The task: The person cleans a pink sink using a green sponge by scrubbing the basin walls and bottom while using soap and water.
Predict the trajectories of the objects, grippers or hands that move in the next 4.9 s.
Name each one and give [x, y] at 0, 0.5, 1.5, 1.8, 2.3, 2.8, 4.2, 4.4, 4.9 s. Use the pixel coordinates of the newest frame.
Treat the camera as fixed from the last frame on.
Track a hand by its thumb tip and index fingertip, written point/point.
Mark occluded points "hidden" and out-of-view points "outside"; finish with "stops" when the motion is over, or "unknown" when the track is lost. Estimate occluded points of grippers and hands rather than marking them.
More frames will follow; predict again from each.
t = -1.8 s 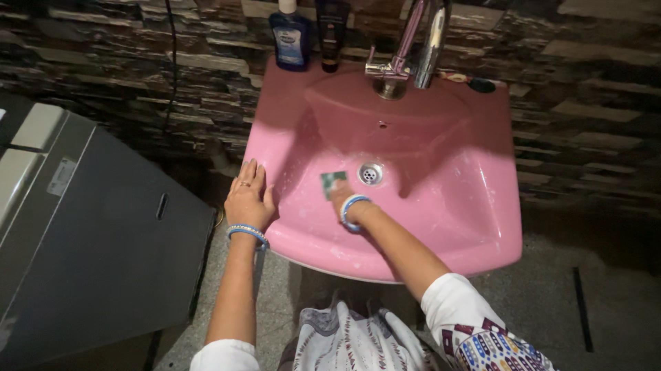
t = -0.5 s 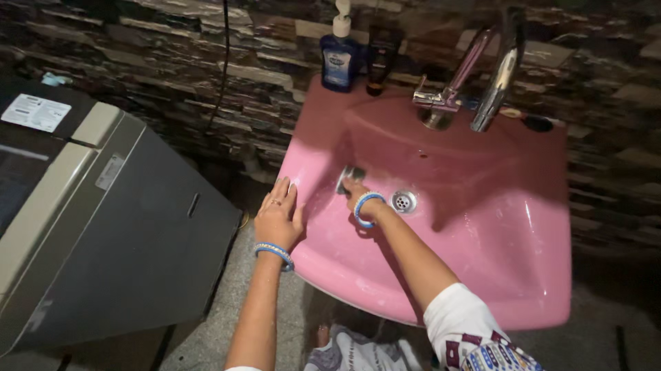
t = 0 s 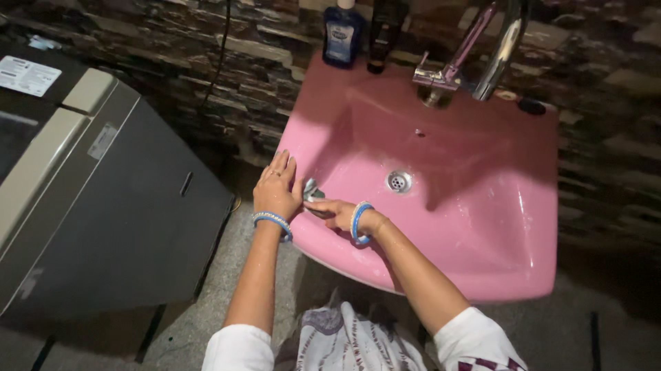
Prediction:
green sponge: [314, 196] [390, 226] [319, 204] [377, 228] [326, 211] [315, 208] [350, 224] [318, 219] [458, 237]
right hand: [335, 223]/[312, 200] [392, 231]/[388, 229] [312, 209]/[319, 201] [371, 235]/[378, 227] [333, 202]/[338, 205] [315, 215]/[313, 205] [349, 228]/[346, 218] [323, 224]/[319, 210] [450, 246]/[448, 236]

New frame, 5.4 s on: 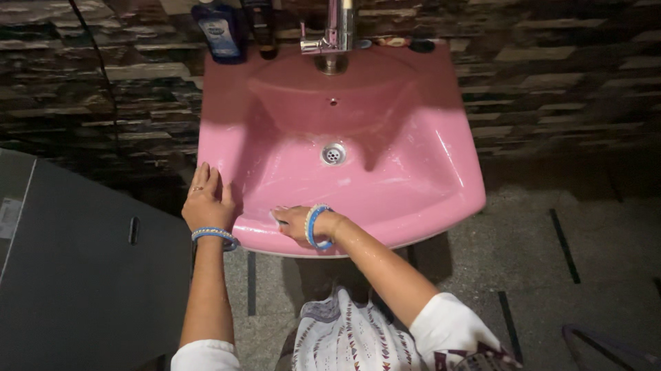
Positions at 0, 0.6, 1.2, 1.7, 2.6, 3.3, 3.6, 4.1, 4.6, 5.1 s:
green sponge: [279, 217] [398, 191] [363, 206] [385, 159] [378, 154] [365, 151] [342, 179] [326, 151] [282, 178] [345, 137]
right hand: [288, 230]/[280, 217] [387, 204]/[392, 199] [389, 224]/[365, 210] [388, 197]/[377, 164] [383, 190]/[377, 176] [358, 174]/[354, 157] [332, 207]/[329, 200] [350, 184]/[327, 156] [307, 196]/[289, 183] [355, 179]/[350, 147]

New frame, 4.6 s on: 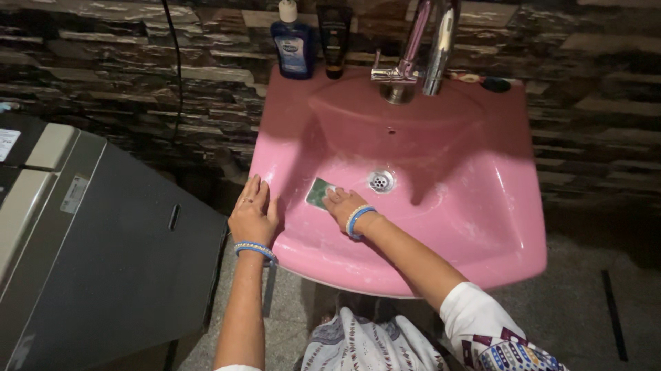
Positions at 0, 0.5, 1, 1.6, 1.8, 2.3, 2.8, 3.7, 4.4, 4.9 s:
green sponge: [322, 194] [393, 164] [363, 159] [324, 182] [307, 215] [312, 206] [334, 164] [312, 157] [278, 200] [309, 130]
left hand: [272, 198]/[265, 184] [271, 198]/[264, 183] [269, 197]/[262, 184] [270, 197]/[262, 184] [270, 196]/[262, 184] [269, 196]/[261, 183] [272, 197]/[264, 184] [265, 207]/[269, 184] [262, 204]/[261, 179] [258, 205]/[257, 176]
right hand: [344, 217]/[328, 200] [396, 208]/[396, 174] [365, 196]/[365, 175] [333, 202]/[321, 185] [322, 232]/[301, 216] [321, 212]/[303, 200] [339, 185]/[336, 155] [311, 174]/[317, 144] [278, 222]/[271, 196] [309, 146]/[303, 131]

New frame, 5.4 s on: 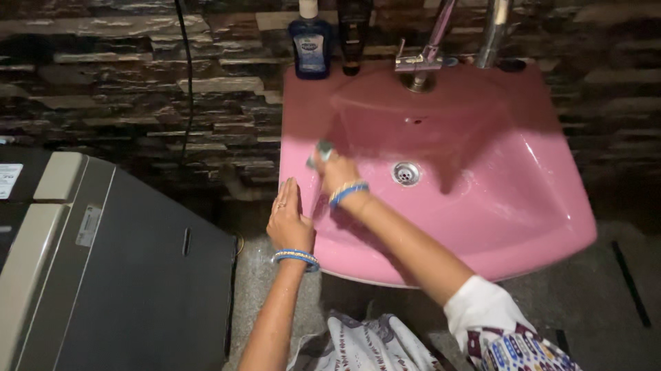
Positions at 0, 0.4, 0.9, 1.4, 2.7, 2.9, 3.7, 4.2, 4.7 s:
green sponge: [321, 154] [313, 193] [338, 120] [345, 128] [343, 118] [344, 126] [341, 131] [341, 155] [322, 213]
right hand: [327, 171]/[315, 149] [308, 208]/[309, 197] [331, 125]/[336, 120] [344, 127]/[349, 124] [339, 118]/[346, 129] [341, 129]/[346, 130] [347, 146]/[343, 117] [343, 165]/[343, 145] [325, 224]/[323, 198]

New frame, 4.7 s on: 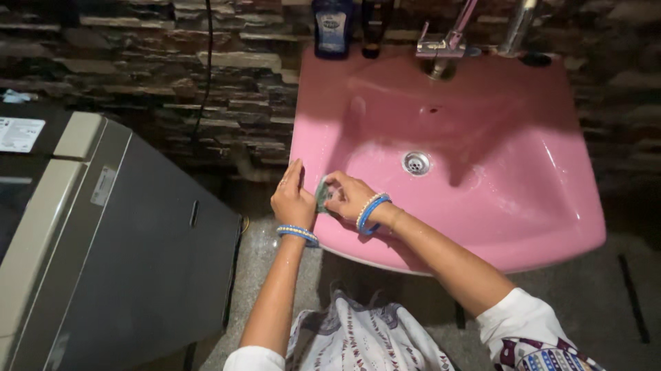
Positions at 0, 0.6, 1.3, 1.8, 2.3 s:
green sponge: [325, 195] [399, 229] [319, 205] [394, 228] [320, 202]
left hand: [297, 184]/[299, 160] [303, 187]/[306, 163] [288, 172]/[296, 157] stops
right hand: [327, 205]/[328, 181] [407, 237]/[400, 232] [319, 214]/[325, 211] [392, 236]/[394, 228] [315, 212]/[320, 214]

